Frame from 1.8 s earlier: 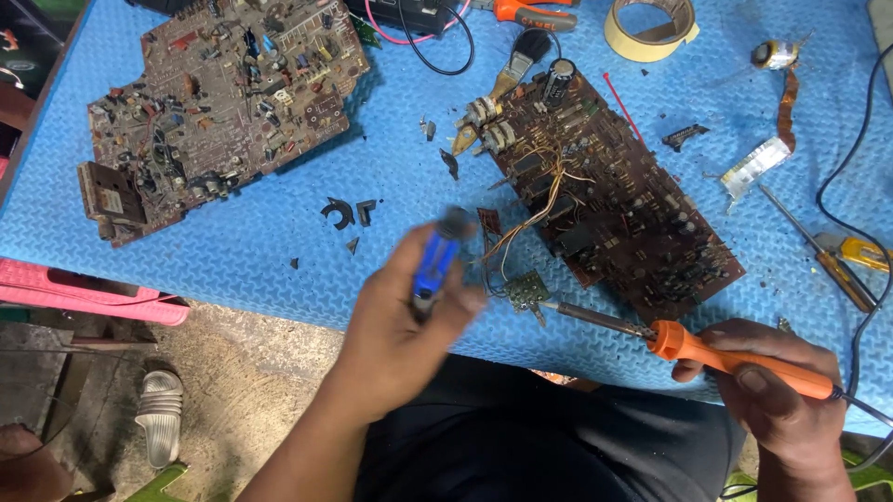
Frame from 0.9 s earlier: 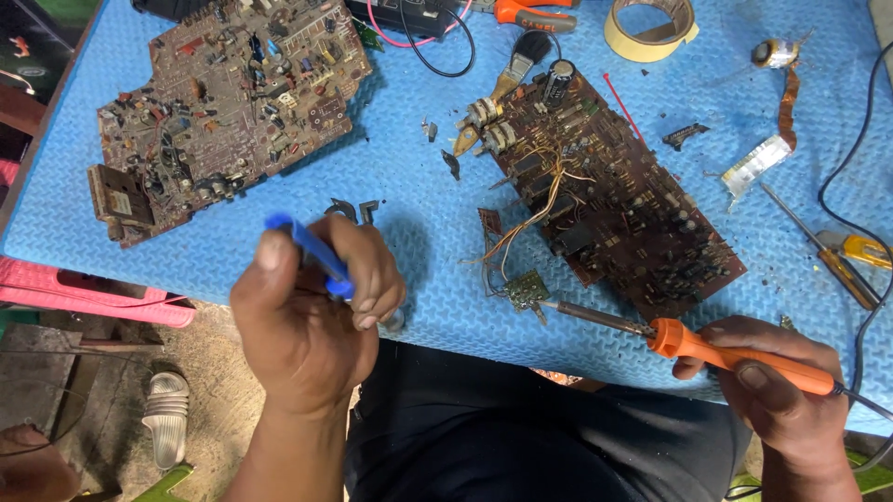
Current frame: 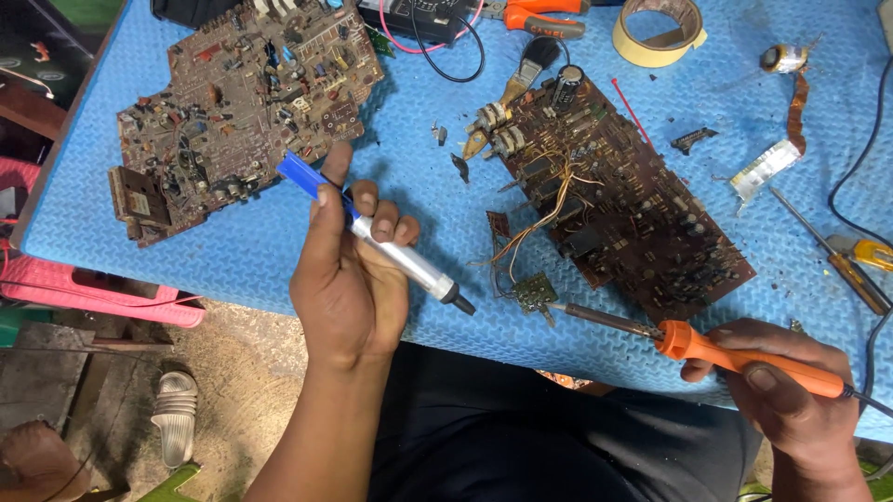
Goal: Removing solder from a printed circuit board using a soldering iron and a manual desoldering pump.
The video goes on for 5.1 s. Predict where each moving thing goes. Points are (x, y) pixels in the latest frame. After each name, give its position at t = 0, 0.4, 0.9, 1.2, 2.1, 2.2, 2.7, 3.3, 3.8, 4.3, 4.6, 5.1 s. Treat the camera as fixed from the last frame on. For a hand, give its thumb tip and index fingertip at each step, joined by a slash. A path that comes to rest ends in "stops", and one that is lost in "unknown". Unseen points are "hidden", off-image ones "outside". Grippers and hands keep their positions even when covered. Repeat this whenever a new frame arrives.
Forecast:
blue and silver desoldering pump: (371, 233) (378, 240) (443, 257) (454, 259) (508, 271) (507, 262) (417, 251) (491, 293) (489, 293) (358, 248) (357, 228) (379, 221)
left hand: (328, 194)/(345, 147) (334, 197)/(343, 158) (462, 240)/(441, 201) (476, 246)/(455, 208) (549, 268)/(541, 234) (546, 256)/(545, 224) (478, 256)/(445, 198) (532, 315)/(515, 267) (534, 320)/(514, 265) (261, 208)/(373, 274) (318, 195)/(375, 172) (349, 183)/(366, 164)

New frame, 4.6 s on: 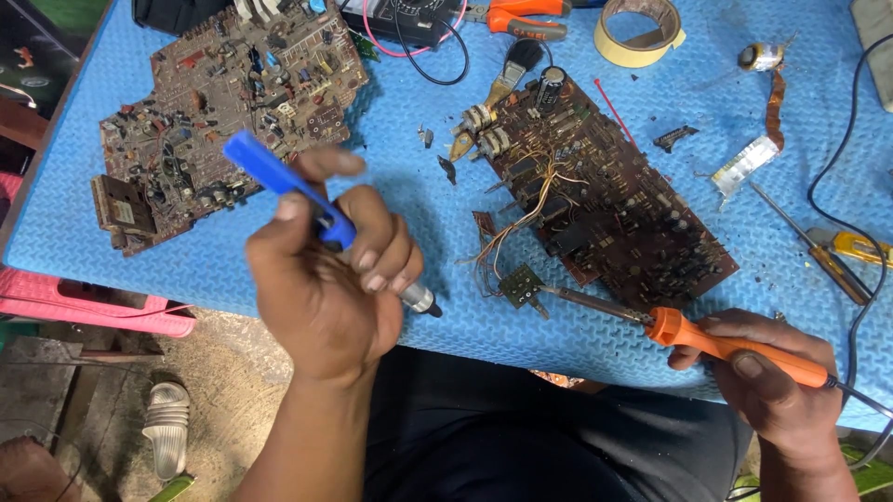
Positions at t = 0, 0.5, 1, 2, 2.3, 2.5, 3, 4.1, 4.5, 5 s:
orange soldering iron: (679, 330) (679, 331) (682, 329) (697, 306) (692, 314) (703, 334) (754, 315) (688, 346) (683, 355) (681, 366)
blue and silver desoldering pump: (339, 233) (365, 225) (460, 257) (509, 264) (481, 261) (406, 242) (511, 293) (482, 288) stops
small green circuit board with wires: (520, 286) (520, 286) (520, 286) (520, 286) (520, 286) (520, 286) (543, 300) (524, 290) stops
left hand: (299, 201)/(356, 176) (334, 189)/(350, 169) (511, 291)/(497, 204) (474, 206)/(494, 240) (436, 204)/(462, 237) (367, 186)/(403, 214) (557, 329)/(525, 271) (523, 316)/(509, 261) stops
right hand: (735, 359)/(706, 321) (734, 356)/(704, 321) (738, 357)/(710, 320) (634, 399)/(693, 361) (632, 395)/(691, 377) (679, 428)/(712, 402) (829, 383)/(788, 306) (756, 384)/(714, 333) (731, 388)/(708, 341) (725, 405)/(704, 356)

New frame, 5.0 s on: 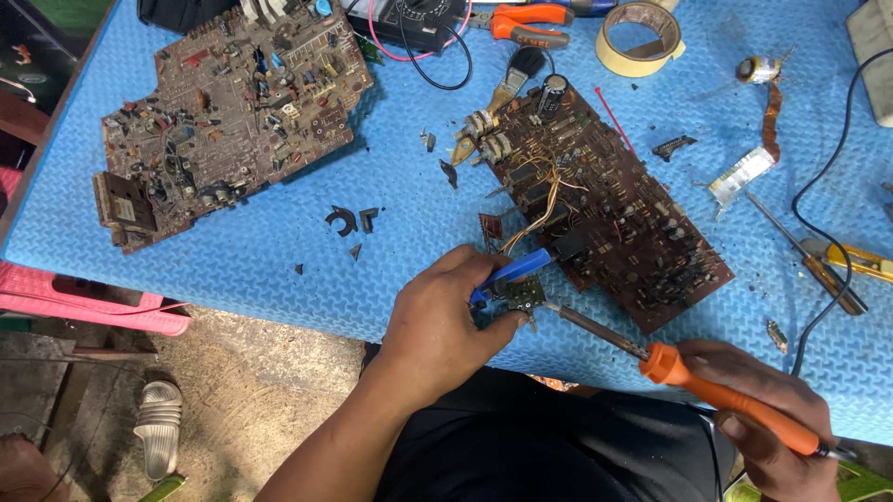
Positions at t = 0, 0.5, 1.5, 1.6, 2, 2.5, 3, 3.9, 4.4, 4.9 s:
orange soldering iron: (677, 371) (673, 386) (650, 393) (650, 393) (653, 391) (657, 387) (660, 386) stops
blue and silver desoldering pump: (483, 291) (485, 291) (483, 291) (482, 291) (481, 291) (481, 293) (480, 293) (475, 221) (496, 241) (525, 250)
small green circuit board with wires: (525, 293) (526, 294) (524, 291) (522, 291) (523, 291) (522, 291) (525, 293) (542, 300) stops
left hand: (522, 318)/(507, 264) (526, 319)/(510, 266) (525, 316)/(508, 265) (525, 316)/(508, 265) (526, 315)/(509, 265) (522, 313)/(510, 267) (525, 320)/(510, 267) (501, 209)/(483, 139) (531, 237)/(517, 168) (570, 251)/(555, 189)
right hand: (719, 409)/(700, 361) (710, 425)/(691, 377) (671, 444)/(666, 394) (673, 447)/(668, 395) (675, 441)/(671, 392) (688, 440)/(674, 382) (690, 437)/(680, 386) (691, 433)/(679, 380) stops

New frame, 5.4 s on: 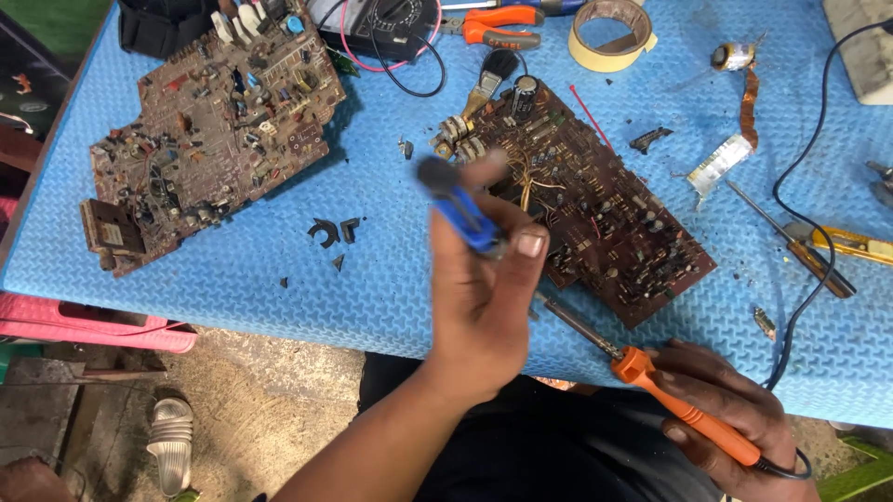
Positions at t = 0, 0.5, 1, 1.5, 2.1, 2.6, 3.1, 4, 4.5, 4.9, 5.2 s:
orange soldering iron: (642, 374) (662, 375) (663, 374) (658, 383) (658, 382) (658, 375) (650, 377) stops
blue and silver desoldering pump: (483, 237) (477, 292) (475, 299) (474, 303) (474, 303) (474, 303) (471, 304) (386, 285) (316, 256) (338, 251) (341, 244)
small green circuit board with wires: (504, 298) (504, 296) (504, 304) (502, 307) (502, 307) (504, 309) (503, 309) (488, 307) stops
left hand: (540, 237)/(501, 166) (518, 317)/(489, 276) (505, 329)/(497, 272) (502, 329)/(502, 279) (498, 329)/(504, 279) (500, 331)/(504, 278) (500, 330)/(502, 278) (366, 299)/(409, 326) (285, 231)/(320, 212) (286, 206)/(315, 208) (319, 215)/(334, 213)
right hand: (674, 430)/(662, 378) (693, 426)/(688, 384) (702, 416)/(689, 371) (701, 423)/(683, 380) (698, 421)/(682, 378) (699, 412)/(686, 368) (689, 419)/(675, 376) (680, 421)/(666, 372) stops

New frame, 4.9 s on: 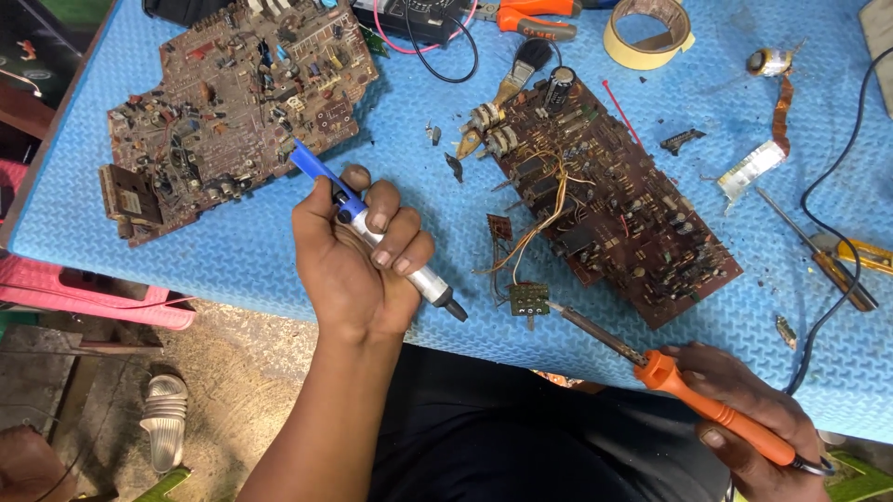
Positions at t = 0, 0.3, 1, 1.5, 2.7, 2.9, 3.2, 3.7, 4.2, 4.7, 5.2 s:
blue and silver desoldering pump: (374, 231) (379, 225) (489, 303) (486, 298) stops
left hand: (325, 181)/(356, 186) (359, 193)/(374, 192) (518, 329)/(522, 282) (513, 317)/(526, 275) stops

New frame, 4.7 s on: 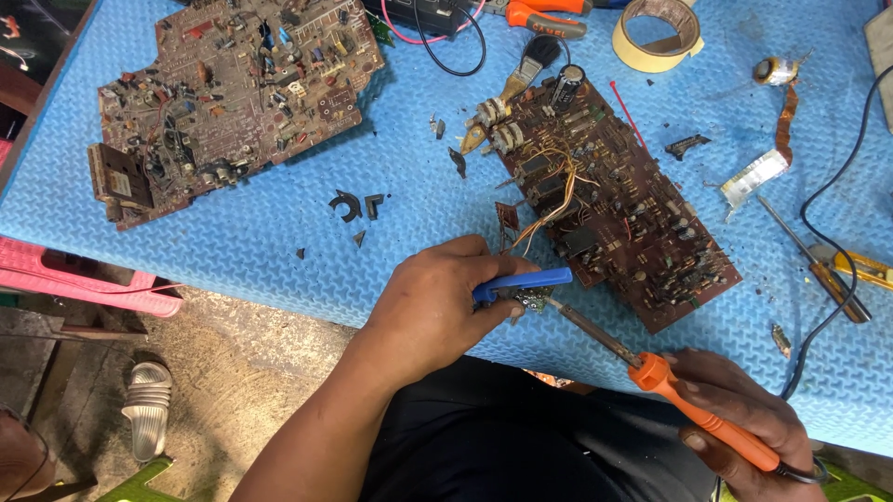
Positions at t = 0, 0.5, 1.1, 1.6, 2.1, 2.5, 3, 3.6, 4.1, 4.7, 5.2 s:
blue and silver desoldering pump: (486, 291) (485, 292) (485, 293) (486, 292) (486, 290) (456, 260) (429, 217) (486, 239) (542, 253) (607, 263) (486, 257)
left hand: (512, 312)/(533, 267) (517, 316)/(533, 271) (519, 317)/(530, 271) (524, 318)/(529, 274) (526, 319)/(526, 273) (523, 281)/(517, 198) (460, 202)/(460, 206) (528, 237)/(530, 239) (594, 264)/(583, 260) (636, 288)/(648, 263) (532, 289)/(525, 244)

